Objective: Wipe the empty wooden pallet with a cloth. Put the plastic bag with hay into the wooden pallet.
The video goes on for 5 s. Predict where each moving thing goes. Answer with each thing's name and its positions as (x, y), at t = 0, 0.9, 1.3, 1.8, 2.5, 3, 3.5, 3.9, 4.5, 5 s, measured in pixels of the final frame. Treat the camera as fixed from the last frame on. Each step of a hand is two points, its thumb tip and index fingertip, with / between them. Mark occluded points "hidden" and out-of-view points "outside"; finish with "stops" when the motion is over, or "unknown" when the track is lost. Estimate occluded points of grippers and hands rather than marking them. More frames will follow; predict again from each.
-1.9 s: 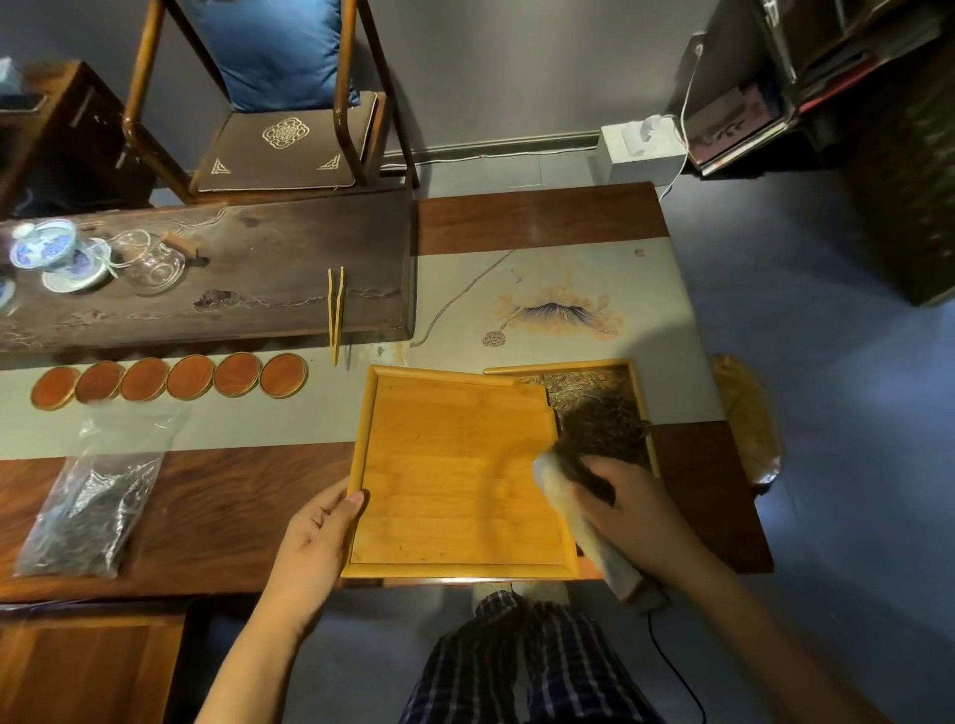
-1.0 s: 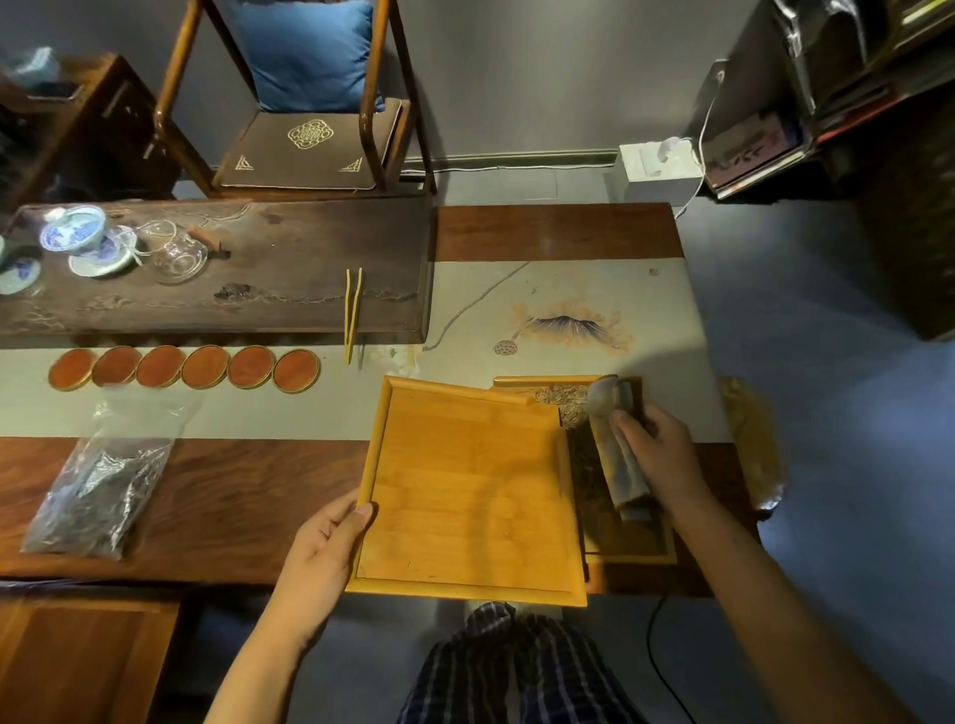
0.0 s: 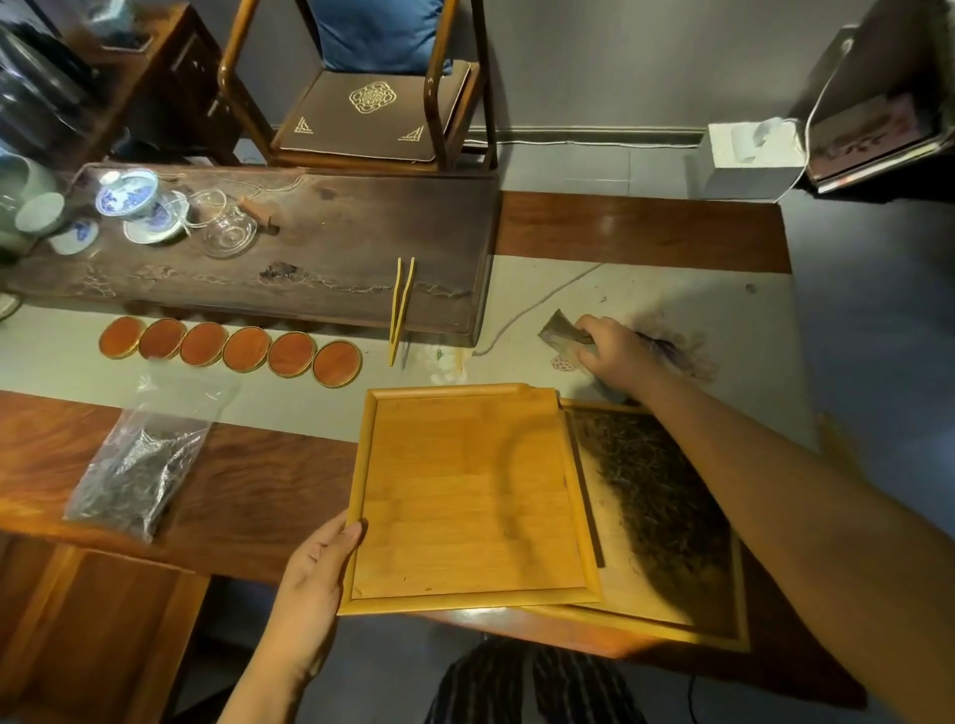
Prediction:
small square wooden tray: (467, 499) (368, 458) (303, 491) (333, 479) stops
clear plastic bag: (149, 452) (149, 452) (149, 452) (149, 452) (149, 452) (170, 440) (161, 460) (144, 476) (141, 493) (136, 490)
bunch of dark hay: (134, 481) (134, 481) (134, 481) (134, 481) (134, 481) (132, 480) (138, 483) (138, 495) (146, 522) (149, 503)
left hand: (357, 527)/(383, 505) (253, 468)/(288, 451) (210, 498)/(208, 486) (243, 492)/(252, 477) (147, 447)/(152, 425) (200, 432)/(141, 377) (159, 470)/(139, 409) (122, 504)/(106, 439) (99, 460)/(108, 480) (50, 465)/(47, 489)
right hand: (577, 348)/(576, 334) (462, 460)/(472, 433) (375, 502)/(386, 479) (400, 499)/(403, 477) (363, 437)/(372, 427) (200, 369)/(221, 363) (145, 415)/(147, 421) (140, 462)/(118, 472) (82, 471)/(84, 477) (145, 439)/(116, 473)

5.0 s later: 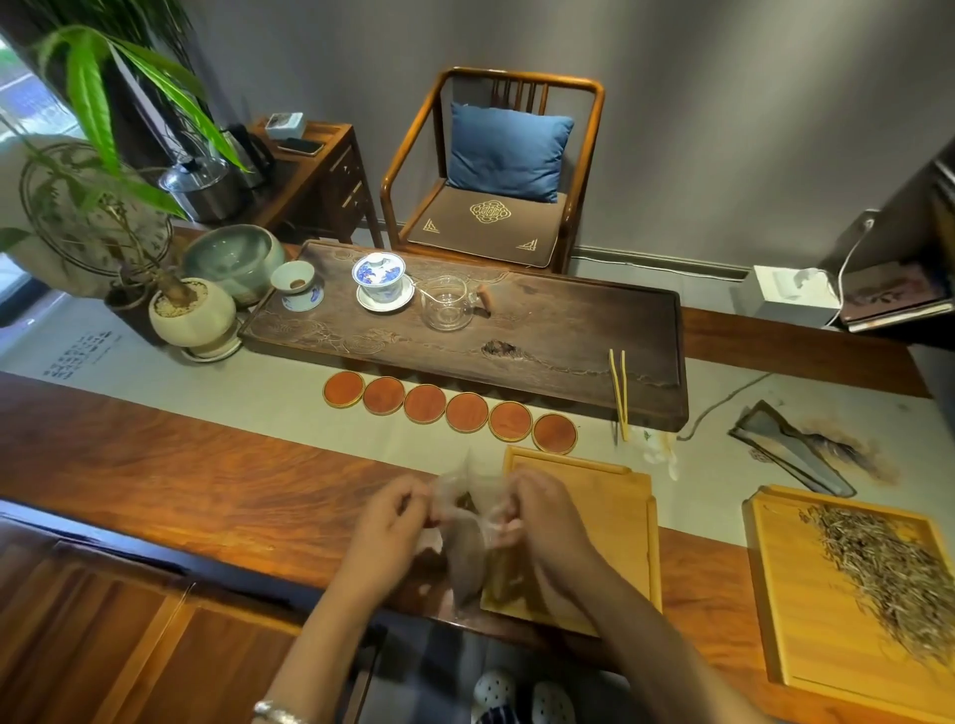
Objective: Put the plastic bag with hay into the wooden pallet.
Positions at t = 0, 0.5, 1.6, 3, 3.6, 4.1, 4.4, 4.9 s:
clear plastic bag: (469, 530) (475, 518) (510, 500) (578, 597) (581, 582) (584, 592) (577, 592) (586, 578)
bunch of dark hay: (467, 545) (477, 518) (512, 539) (568, 610) (571, 553) (568, 548) stops
left hand: (427, 497)/(438, 518) (446, 530)/(423, 466) (541, 523)/(515, 500) (566, 632)/(536, 597) (539, 582)/(534, 557) (541, 580)/(529, 526) (521, 542)/(519, 588) (520, 528)/(523, 527)
right hand: (512, 481)/(500, 509) (517, 486)/(522, 512) (493, 579)/(507, 526) (616, 638)/(612, 642) (640, 606)/(639, 578) (635, 560)/(604, 587) (624, 562)/(616, 578) (651, 533)/(639, 548)

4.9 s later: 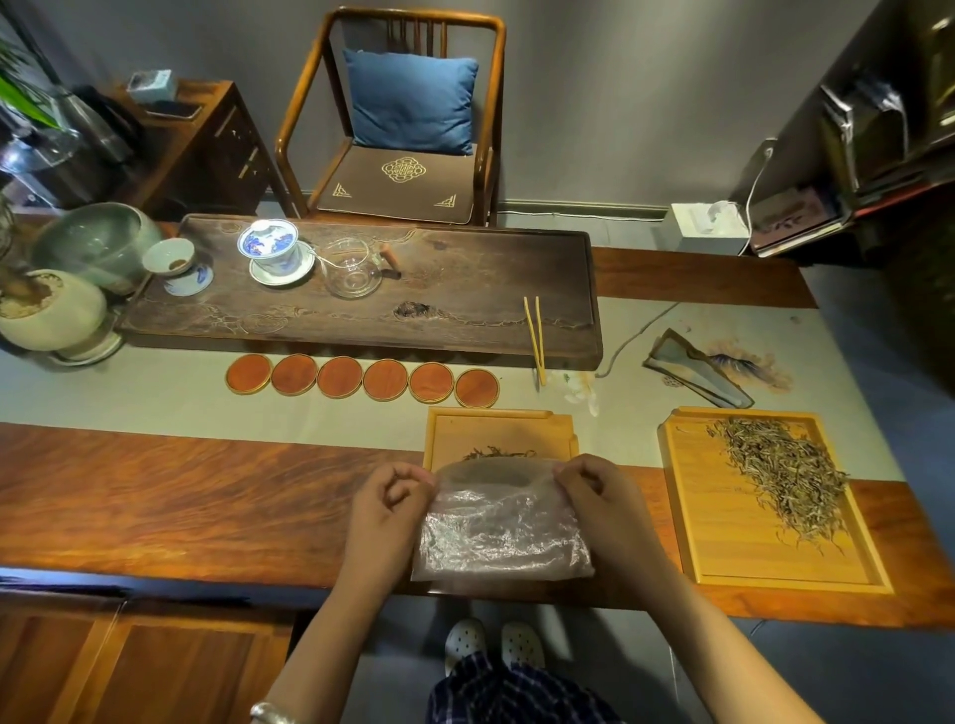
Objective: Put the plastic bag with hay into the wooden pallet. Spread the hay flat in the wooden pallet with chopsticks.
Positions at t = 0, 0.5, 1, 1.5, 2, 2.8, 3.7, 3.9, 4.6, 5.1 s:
clear plastic bag: (501, 522) (504, 509) (468, 490) (318, 475) (310, 486) stops
bamboo chopstick tongs: (536, 339) (536, 339) (536, 339) (536, 339) (536, 339) (537, 325) (500, 520) (520, 535) (491, 542) (483, 546)
left hand: (431, 486)/(432, 484) (429, 463)/(429, 463) (400, 484)/(390, 477) (261, 491)/(258, 489) (256, 493)/(244, 496) (424, 477)/(422, 481) (424, 484)/(420, 492) stops
right hand: (559, 469)/(547, 485) (568, 450)/(560, 475) (530, 493)/(525, 483) (367, 471)/(366, 477) (336, 463)/(356, 472) (538, 328)/(555, 325) (511, 538)/(513, 542) (531, 555)/(531, 549) (503, 558)/(509, 562) (495, 562)/(503, 569)

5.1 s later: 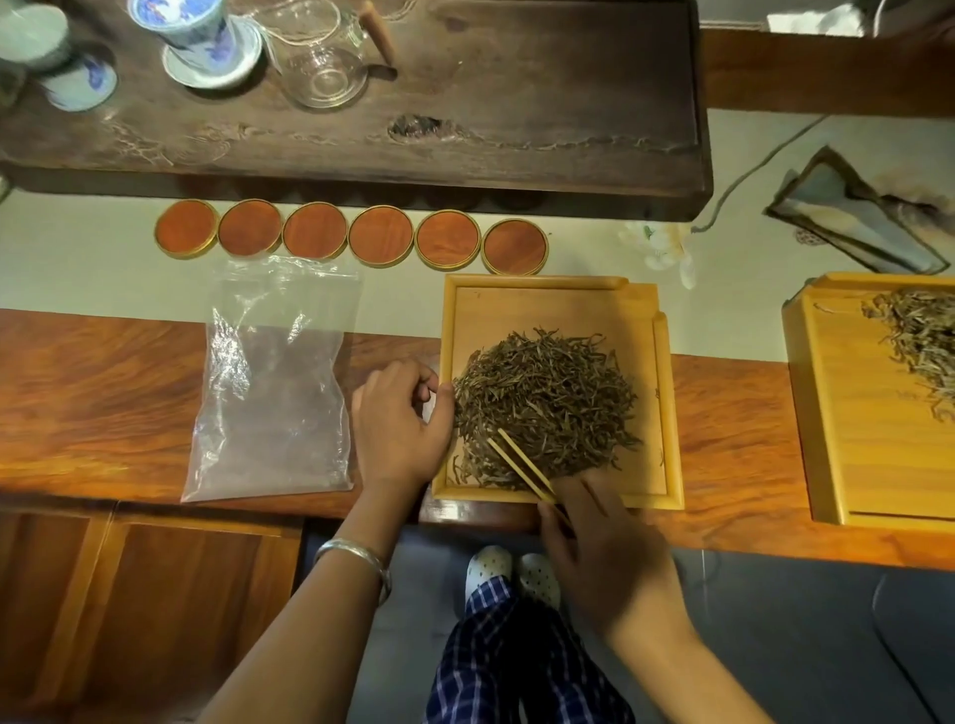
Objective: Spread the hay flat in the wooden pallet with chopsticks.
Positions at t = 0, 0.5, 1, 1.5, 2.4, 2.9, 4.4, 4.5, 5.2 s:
bunch of dark hay: (543, 406) (541, 406) (529, 393) (523, 385) (528, 379) (537, 388) (548, 398) stops
bamboo chopstick tongs: (528, 473) (530, 465) (526, 390) (521, 353) (504, 370) (497, 458) (621, 505) (629, 512) (575, 527)
right hand: (548, 498)/(556, 504) (545, 494)/(551, 496) (540, 418)/(547, 413) (530, 369)/(535, 369) (514, 385)/(519, 380) (506, 487)/(517, 486) (635, 545)/(642, 524) (647, 550)/(650, 531) (601, 566)/(599, 555)

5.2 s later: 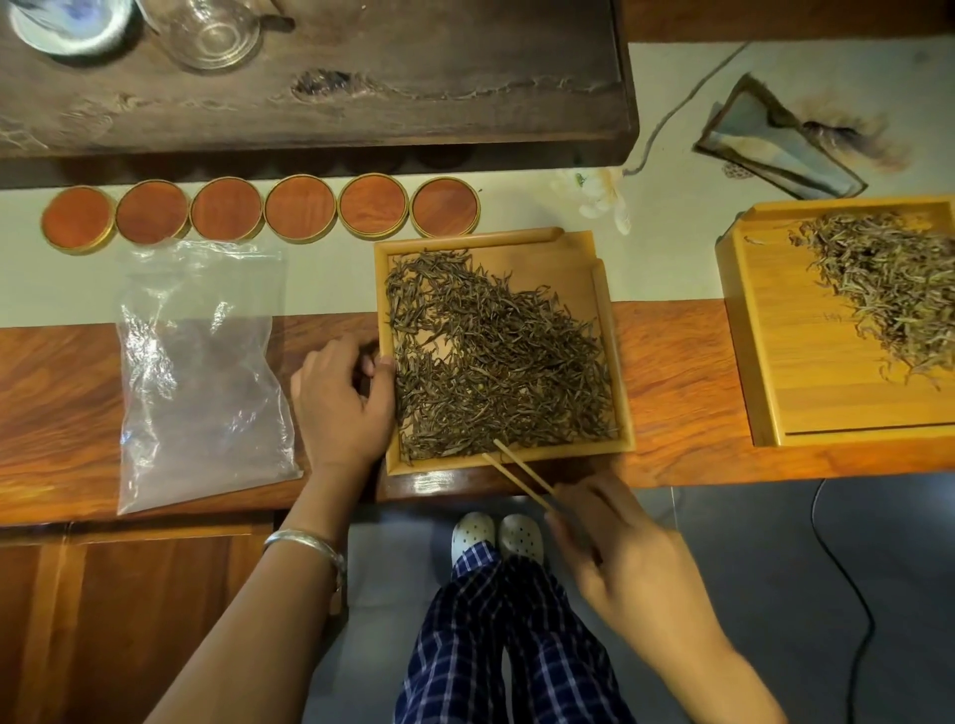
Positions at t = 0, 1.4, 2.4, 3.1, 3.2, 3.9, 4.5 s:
bamboo chopstick tongs: (530, 482) (578, 359) (524, 325) (508, 317) (511, 327) (484, 371) (577, 373)
right hand: (553, 517)/(554, 506) (587, 376)/(595, 373) (533, 338)/(540, 344) (518, 330)/(526, 335) (521, 342)/(529, 349) (499, 391)/(504, 390) (587, 399)/(598, 400)

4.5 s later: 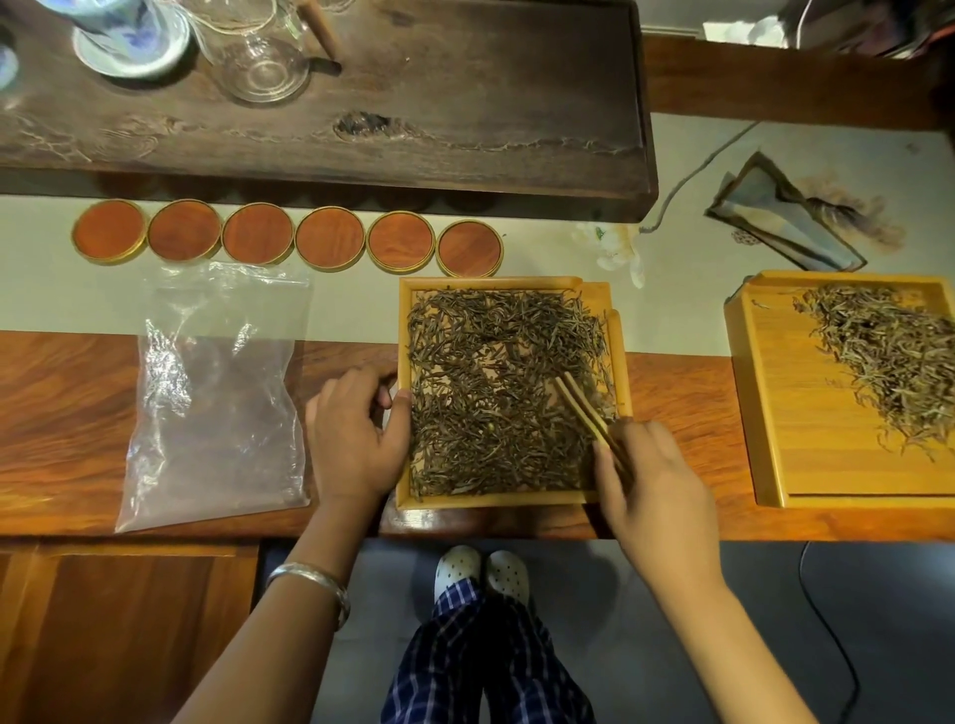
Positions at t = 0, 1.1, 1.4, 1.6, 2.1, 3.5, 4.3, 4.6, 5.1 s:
bamboo chopstick tongs: (591, 421) (622, 359) (608, 384) (596, 389) (604, 377) (607, 429) (622, 432) (627, 488) (535, 475)
right hand: (600, 447)/(611, 449) (631, 378)/(642, 380) (614, 400)/(626, 401) (602, 410)/(612, 403) (610, 392)/(621, 392) (613, 456)/(623, 453) (627, 464)/(635, 455) (640, 519)/(644, 515) (554, 505)/(557, 503)

